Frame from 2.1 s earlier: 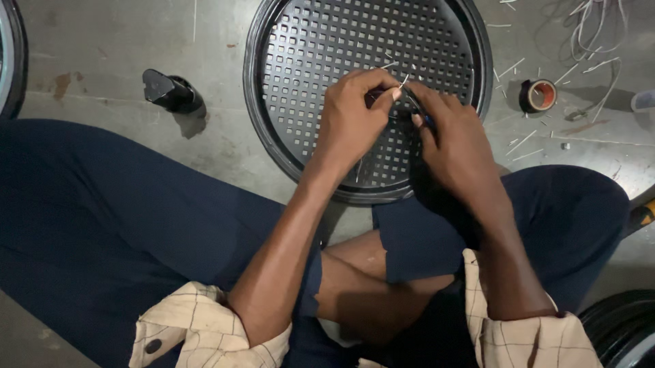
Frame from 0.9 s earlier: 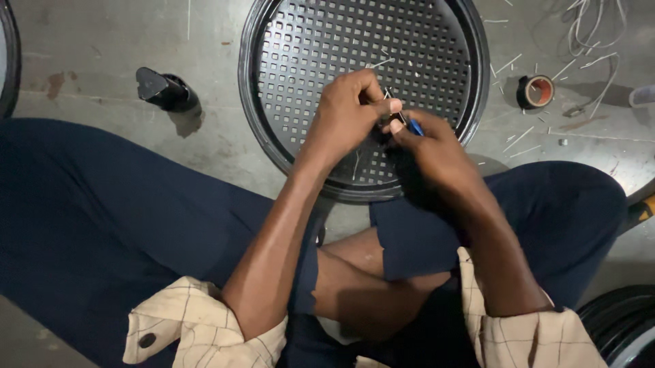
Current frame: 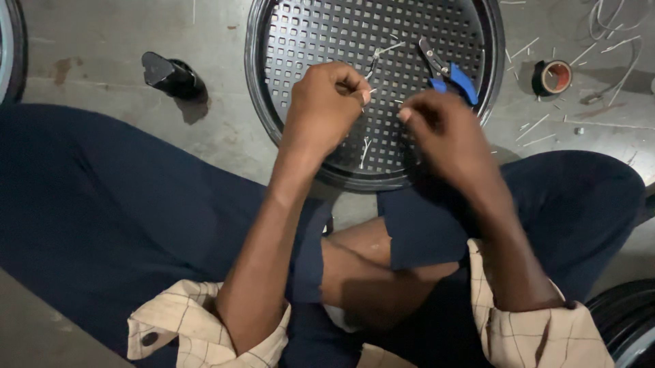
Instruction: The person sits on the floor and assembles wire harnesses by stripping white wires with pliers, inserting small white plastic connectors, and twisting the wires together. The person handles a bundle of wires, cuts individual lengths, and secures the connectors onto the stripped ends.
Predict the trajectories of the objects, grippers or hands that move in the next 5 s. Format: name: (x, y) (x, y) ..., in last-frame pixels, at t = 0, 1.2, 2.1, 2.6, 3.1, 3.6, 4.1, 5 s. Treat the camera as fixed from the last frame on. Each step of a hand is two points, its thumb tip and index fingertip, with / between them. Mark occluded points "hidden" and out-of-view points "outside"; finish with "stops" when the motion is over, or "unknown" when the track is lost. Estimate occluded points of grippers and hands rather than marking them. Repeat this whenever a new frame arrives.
white wire harness: (370, 74) (371, 84) (371, 85) (370, 84) (372, 85) (372, 87) stops
left hand: (363, 93)/(363, 94) (365, 119)/(362, 116) (376, 125)/(368, 119) (371, 126)/(362, 130) (378, 125)/(372, 118) (375, 126)/(357, 106) (376, 130)/(360, 139) (369, 132)/(361, 131)
right hand: (406, 120)/(409, 111) (381, 149)/(383, 133) (381, 136)/(381, 127) (377, 132)/(379, 126) (380, 133)/(380, 131) stops

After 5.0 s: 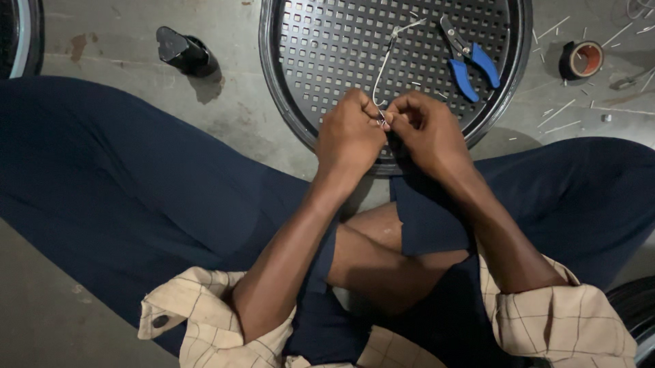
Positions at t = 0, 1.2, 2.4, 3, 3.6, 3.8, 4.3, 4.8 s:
left hand: (380, 116)/(372, 115) (380, 113)/(364, 102) (388, 118)/(361, 94) (371, 114)/(352, 86) stops
right hand: (391, 119)/(390, 118) (391, 133)/(391, 108) (390, 133)/(392, 110) (406, 147)/(402, 107) (399, 137)/(395, 114) (395, 139)/(392, 115) (391, 117)/(405, 143) (400, 136)/(396, 112)

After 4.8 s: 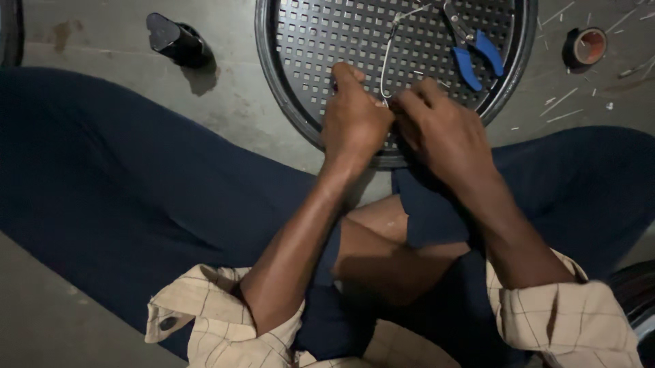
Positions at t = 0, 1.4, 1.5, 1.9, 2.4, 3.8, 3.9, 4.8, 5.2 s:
left hand: (379, 103)/(355, 72) (382, 104)/(360, 73) (381, 106)/(359, 74) (390, 103)/(360, 71) (389, 104)/(358, 74) (383, 106)/(373, 96) (381, 108)/(373, 97) (392, 113)/(403, 112) (387, 113)/(396, 107)
right hand: (403, 123)/(400, 98) (405, 131)/(415, 108) (404, 129)/(406, 110) (411, 115)/(415, 122) (404, 119)/(403, 107) (404, 107)/(410, 129) (408, 103)/(412, 130) (411, 101)/(412, 99) (407, 109)/(410, 104)

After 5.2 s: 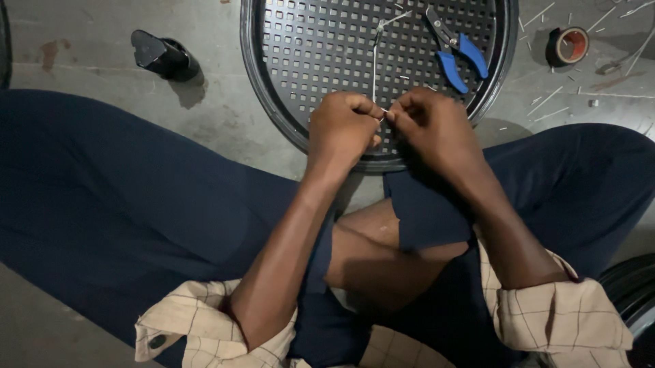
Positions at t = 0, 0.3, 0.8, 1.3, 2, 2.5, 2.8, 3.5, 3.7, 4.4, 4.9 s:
left hand: (373, 119)/(382, 113) (370, 118)/(377, 118) (374, 114)/(368, 115) (369, 114)/(367, 106) (373, 111)/(365, 102) (371, 107)/(354, 92) (367, 109)/(353, 94) (371, 112)/(355, 96) (368, 114)/(354, 98) (367, 113)/(354, 95) (373, 110)/(354, 92)
right hand: (392, 115)/(395, 110) (391, 122)/(390, 120) (386, 124)/(386, 121) (386, 126)/(384, 123) (387, 124)/(387, 125) (395, 137)/(385, 102) (388, 135)/(387, 106) (386, 134)/(392, 107) (384, 133)/(390, 107) (384, 134)/(391, 120) (389, 119)/(391, 140)

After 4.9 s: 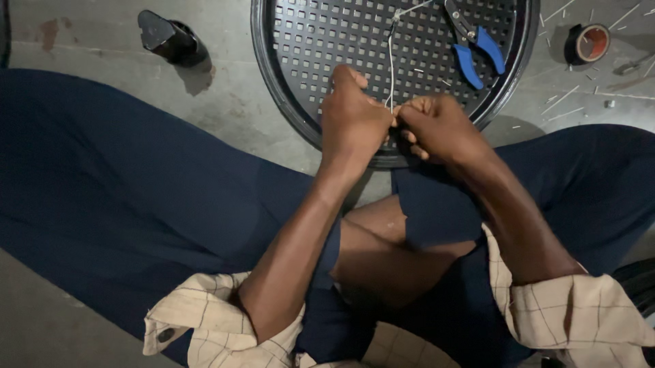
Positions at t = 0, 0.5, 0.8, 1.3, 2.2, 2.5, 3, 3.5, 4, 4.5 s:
left hand: (382, 101)/(363, 81) (375, 102)/(359, 79) (386, 102)/(361, 82) (375, 99)/(361, 76) (388, 97)/(362, 81) (378, 97)/(362, 76) (380, 96)/(364, 77) (389, 93)/(361, 74) (387, 103)/(379, 95) (390, 110)/(387, 111)
right hand: (398, 110)/(399, 132) (400, 133)/(401, 103) (399, 114)/(401, 107) (402, 134)/(412, 102) (400, 112)/(401, 131) (402, 123)/(411, 108) (404, 127)/(416, 102) (407, 106)/(419, 113) (406, 112)/(411, 107) (420, 92)/(420, 91)

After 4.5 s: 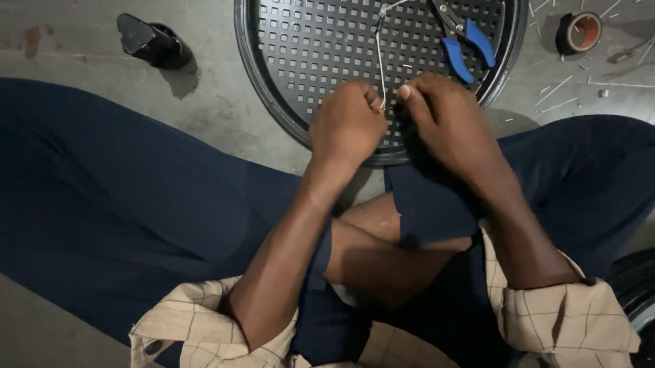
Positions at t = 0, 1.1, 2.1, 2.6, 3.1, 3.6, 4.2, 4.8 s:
left hand: (378, 110)/(375, 111) (380, 106)/(363, 103) (339, 65)/(325, 86) (339, 38)/(326, 62) (340, 40)/(324, 55) (343, 47)/(328, 58) (344, 51)/(329, 63) (343, 66)/(329, 73)
right hand: (406, 92)/(407, 91) (389, 107)/(398, 114) (407, 89)/(416, 95) (425, 73)/(429, 71) (436, 52)/(436, 61) (576, 51)/(581, 51) (529, 27)/(536, 24) (468, 53)/(469, 57)

